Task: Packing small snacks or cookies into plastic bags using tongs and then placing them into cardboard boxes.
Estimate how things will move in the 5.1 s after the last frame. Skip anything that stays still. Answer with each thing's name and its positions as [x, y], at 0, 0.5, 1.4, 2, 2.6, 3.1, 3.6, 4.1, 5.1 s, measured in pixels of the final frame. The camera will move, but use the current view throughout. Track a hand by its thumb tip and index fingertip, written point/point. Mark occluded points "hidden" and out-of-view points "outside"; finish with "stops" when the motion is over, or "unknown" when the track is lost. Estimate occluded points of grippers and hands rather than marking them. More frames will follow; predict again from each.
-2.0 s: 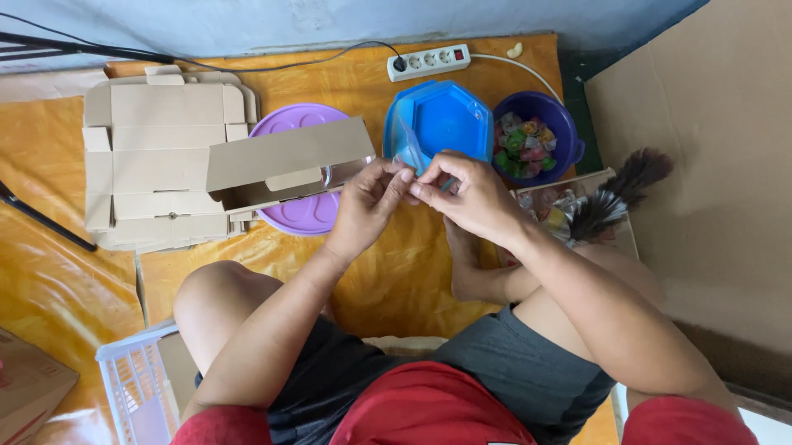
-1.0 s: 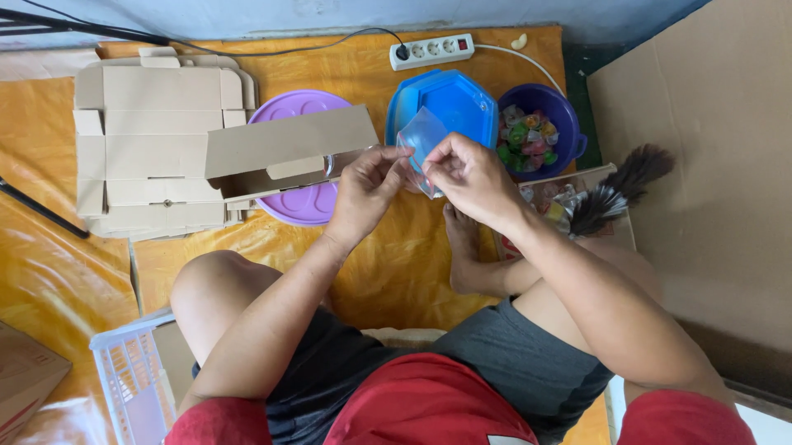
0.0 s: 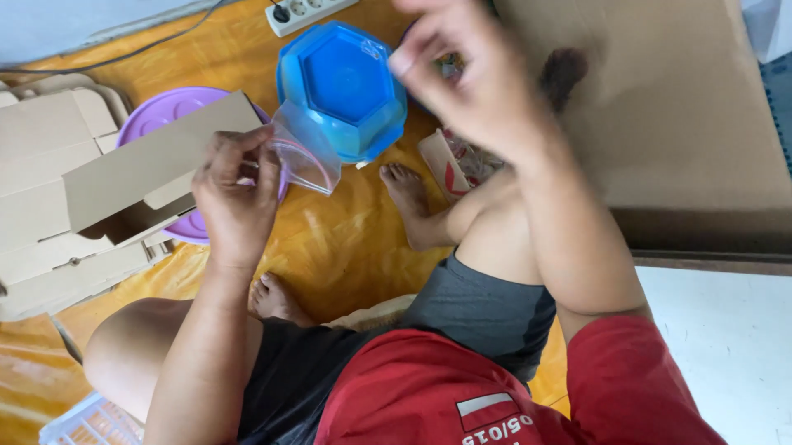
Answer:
small clear zip bag: [303, 148] [283, 153] [223, 135] [147, 106] [237, 113] [155, 100] [187, 77] [187, 93] [195, 91]
metal tongs: hidden [526, 214] [612, 148] [288, 192] [301, 151] [311, 165] [439, 13] [395, 53] outside
blue hexagonal lid: [343, 89] [343, 89] [343, 89] [343, 89] [343, 89] [343, 89] [343, 89] [343, 89] [379, 54]
left hand: [265, 146]/[272, 133] [222, 142]/[222, 133] [175, 123]/[177, 116] [178, 126]/[183, 119] [265, 155]/[268, 145] [149, 110]/[139, 96] [141, 88]/[139, 72] [141, 106]/[140, 89] [147, 98]/[148, 82]
right hand: [399, 60]/[406, 44] [553, 182]/[569, 182] [617, 199]/[625, 175] [345, 234]/[329, 180] [347, 199]/[339, 151] [392, 214]/[370, 181] [431, 49]/[452, 65] [384, 87]/[427, 66] [431, 61]/[449, 67]

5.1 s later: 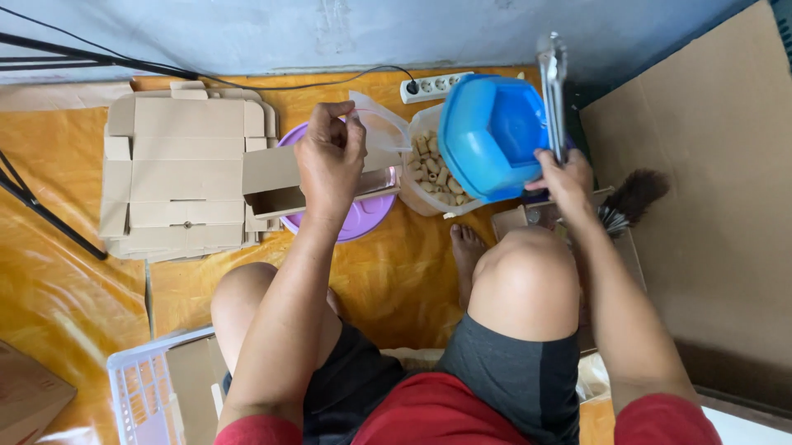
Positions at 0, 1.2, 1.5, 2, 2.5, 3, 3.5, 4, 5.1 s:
small clear zip bag: [380, 124] [421, 129] [431, 130] [456, 137] [454, 138] [449, 138] [447, 135] [437, 125] [433, 124]
metal tongs: [553, 101] [633, 223] [638, 191] [507, 170] [497, 172] [493, 172] [494, 170] [521, 140] [509, 174]
blue hexagonal lid: [495, 136] [578, 229] stops
left hand: [348, 120]/[354, 110] [396, 117]/[394, 121] [406, 118]/[402, 122] [436, 121]/[433, 128] [432, 125]/[433, 123] [428, 125]/[429, 120] [426, 122]/[423, 125] [414, 113]/[412, 118] [409, 112]/[406, 118]
right hand: [540, 151]/[551, 160] [620, 249]/[638, 267] [647, 235]/[652, 239] [533, 189]/[540, 175] [520, 187]/[523, 172] [517, 189]/[517, 171] [521, 184]/[519, 173] [560, 167]/[559, 145] [535, 193]/[539, 172]

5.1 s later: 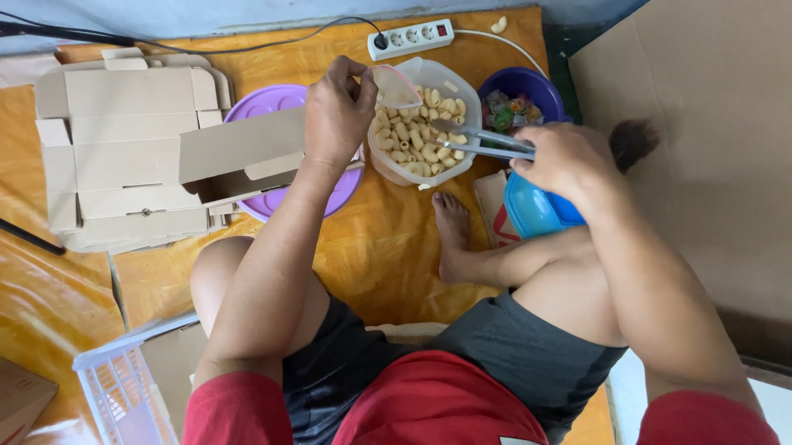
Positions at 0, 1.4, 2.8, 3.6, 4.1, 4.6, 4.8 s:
metal tongs: [485, 141] [518, 112] [480, 145] [483, 138] [467, 142] [459, 148] [460, 143]
pale yellow puffed snack: hidden [420, 60] [389, 109] stops
right hand: [512, 161]/[517, 136] [568, 155]/[566, 124] [528, 149]/[519, 145] [514, 156]/[517, 140] [494, 159]/[500, 148] [484, 161]/[490, 156] [491, 156]/[493, 150]

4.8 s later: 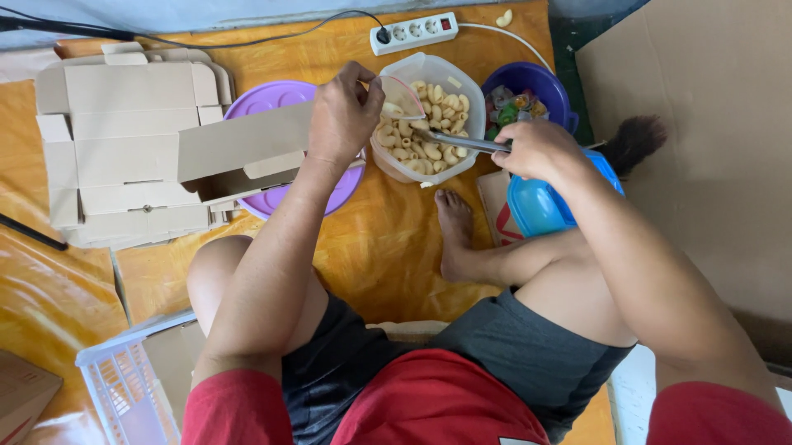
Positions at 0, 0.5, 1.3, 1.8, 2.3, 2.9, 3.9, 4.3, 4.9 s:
small clear zip bag: [400, 99] [396, 97] [395, 99] [392, 96] [392, 96] [389, 93] [385, 92] [378, 82] [384, 91]
metal tongs: [463, 141] [475, 123] [460, 111] [509, 73] [506, 111] [461, 138] [495, 100] [516, 101] [470, 151]
pale yellow puffed snack: hidden hidden [426, 98] [425, 31] hidden hidden hidden hidden hidden
pale yellow puffed snack: hidden hidden hidden hidden hidden [409, 124] [386, 50] hidden hidden
left hand: [375, 83]/[371, 88] [373, 79]/[368, 84] [371, 83]/[366, 89] [366, 79]/[363, 85] [367, 78]/[361, 84] [362, 74]/[360, 82] [356, 73]/[353, 81] [349, 66]/[349, 75] [356, 74]/[354, 82]
right hand: [495, 154]/[497, 148] [504, 143]/[512, 133] [498, 130]/[495, 123] [549, 115]/[554, 84] [555, 157]/[556, 109] [488, 155]/[497, 140] [549, 149]/[548, 112] [557, 141]/[563, 101] [499, 166]/[510, 158]

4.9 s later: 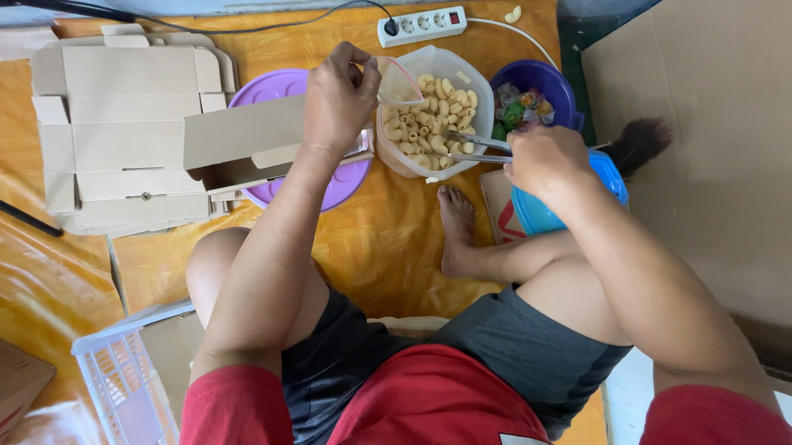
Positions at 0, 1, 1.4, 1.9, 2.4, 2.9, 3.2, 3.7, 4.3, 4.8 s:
small clear zip bag: [397, 83] [397, 83] [396, 86] [399, 83] [392, 80] [393, 82] [393, 83] [393, 85] [398, 87] [394, 67]
metal tongs: [479, 147] [507, 104] [498, 116] [503, 129] [444, 135] [437, 131] [439, 130] [458, 120] [500, 109] [503, 108]
pale yellow puffed snack: [438, 143] [425, 68] hidden hidden hidden hidden hidden hidden hidden hidden
right hand: [508, 163]/[519, 155] [552, 138]/[553, 108] [553, 161]/[552, 116] [533, 154]/[537, 122] [484, 157]/[480, 126] [480, 147]/[473, 127] [478, 149]/[477, 131] [492, 143]/[491, 119] [553, 153]/[554, 107] [534, 138]/[541, 106]

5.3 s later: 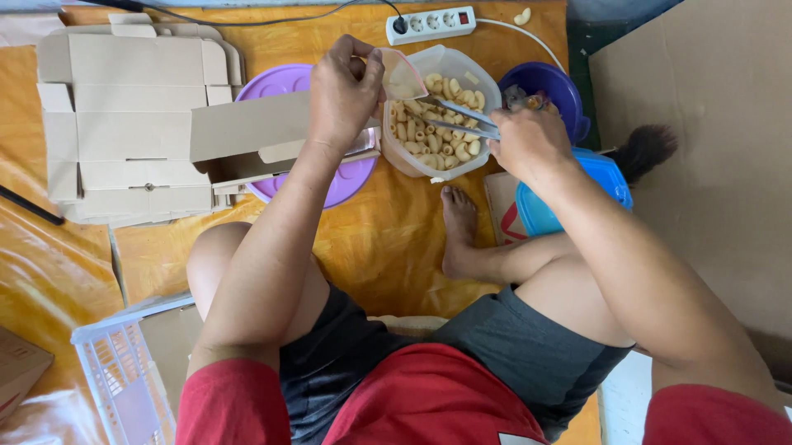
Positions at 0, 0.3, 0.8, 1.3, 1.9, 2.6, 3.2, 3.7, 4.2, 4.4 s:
small clear zip bag: [401, 75] [400, 77] [403, 82] [412, 79] [452, 106] [460, 93] [433, 86] [418, 97] [341, 184] [301, 209]
metal tongs: [460, 117] [459, 115] [529, 93] [541, 73] [514, 45] [532, 21] [522, 6] [503, 18] [425, 39] [378, 46]
pale yellow puffed snack: hidden [416, 104] [430, 34] hidden hidden hidden hidden hidden hidden hidden
left hand: [375, 56]/[375, 67] [376, 57]/[375, 68] [377, 61]/[377, 69] [384, 57]/[381, 69] [422, 63]/[408, 83] [423, 89]/[420, 61] [393, 62]/[383, 65] [388, 79]/[368, 60] [327, 141]/[327, 138] [308, 167]/[312, 168]
right hand: [489, 141]/[495, 121] [494, 138]/[496, 119] [573, 141]/[576, 106] [581, 135]/[592, 90] [499, 84]/[502, 87] [505, 55]/[514, 69] [494, 69]/[494, 71] [467, 77]/[478, 80] [418, 103]/[436, 105] [400, 120]/[434, 102]

